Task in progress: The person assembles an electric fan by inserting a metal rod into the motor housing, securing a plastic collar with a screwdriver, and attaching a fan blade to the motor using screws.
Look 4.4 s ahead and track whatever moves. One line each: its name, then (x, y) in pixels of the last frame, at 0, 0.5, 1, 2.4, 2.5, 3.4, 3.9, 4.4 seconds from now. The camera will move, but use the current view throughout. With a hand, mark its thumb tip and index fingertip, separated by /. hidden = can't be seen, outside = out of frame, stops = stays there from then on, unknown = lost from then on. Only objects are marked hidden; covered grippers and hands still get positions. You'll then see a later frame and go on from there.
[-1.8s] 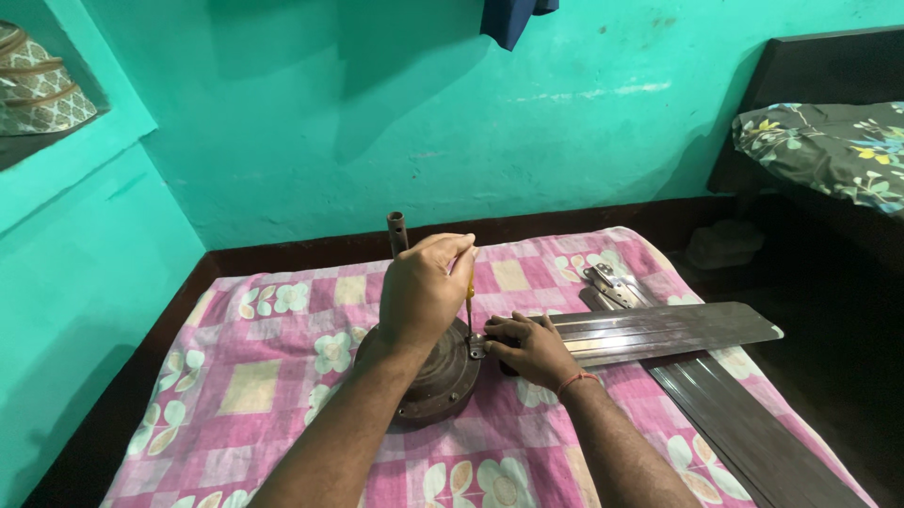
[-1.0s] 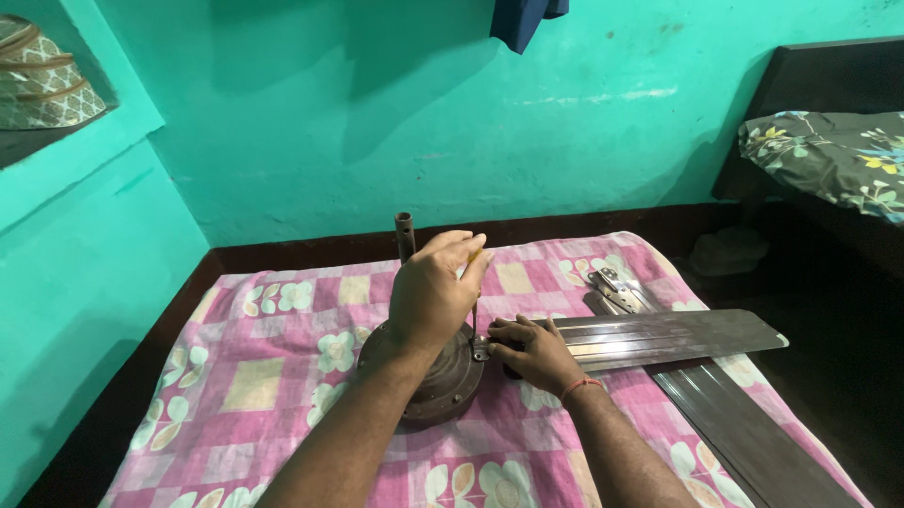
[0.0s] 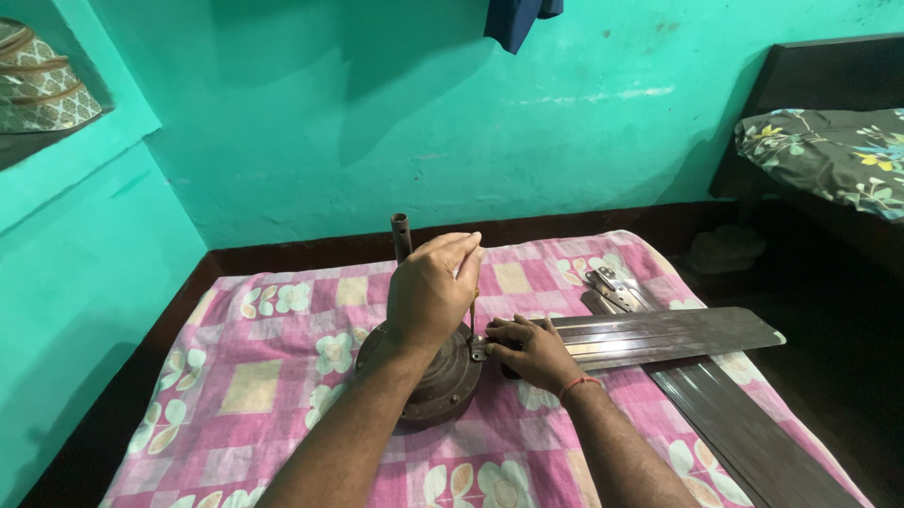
left hand: (481, 246)/(478, 231) (482, 250)/(476, 239) (480, 248)/(477, 231) (484, 251)/(478, 242) (488, 256)/(478, 251) (479, 256)/(479, 240) (482, 245)/(482, 227) (485, 254)/(479, 241)

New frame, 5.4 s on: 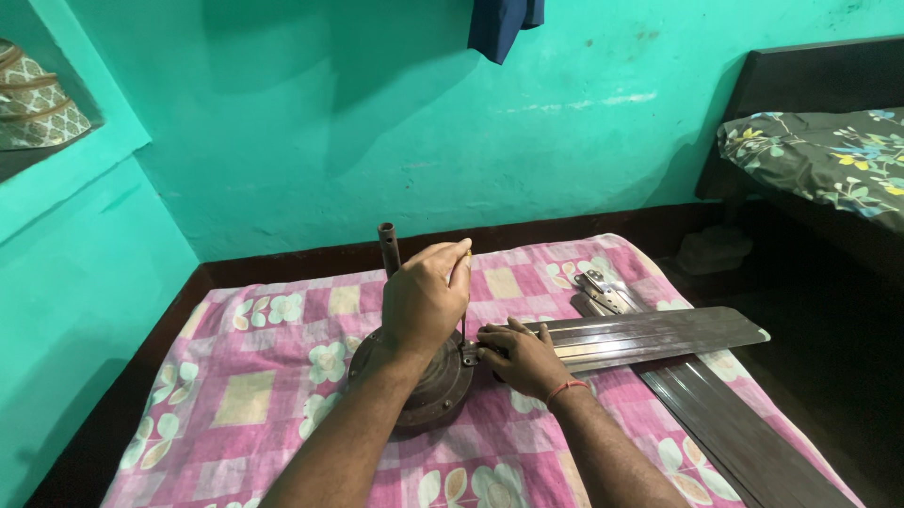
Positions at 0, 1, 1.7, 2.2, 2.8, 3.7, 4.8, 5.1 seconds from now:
left hand: (470, 254)/(468, 239) (475, 252)/(478, 240) (487, 261)/(487, 248) (486, 260)/(485, 245) (489, 262)/(486, 248) (481, 262)/(479, 249) (469, 264)/(466, 247) (446, 258)/(438, 239)
right hand: (480, 354)/(479, 337) (549, 385)/(540, 361) (638, 449)/(630, 438) (645, 481)/(629, 463) (605, 413)/(595, 398) (475, 357)/(473, 349) (473, 366)/(470, 354) (472, 367)/(471, 355)

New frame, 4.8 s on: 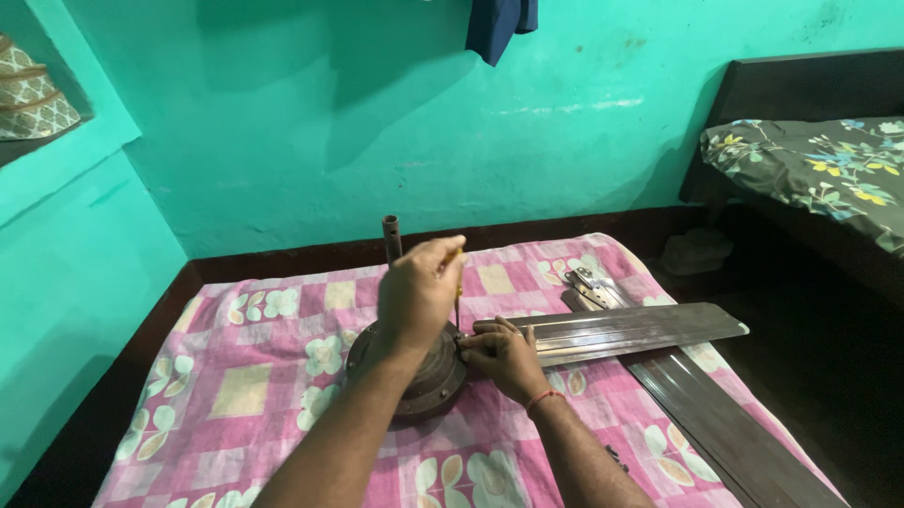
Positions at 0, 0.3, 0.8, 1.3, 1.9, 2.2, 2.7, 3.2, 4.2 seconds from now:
left hand: (463, 256)/(461, 239) (442, 249)/(434, 231) (455, 259)/(450, 243) (461, 260)/(456, 245) (476, 259)/(472, 237) (473, 261)/(472, 237) (474, 268)/(472, 239) (480, 268)/(477, 239) (480, 261)/(476, 235)

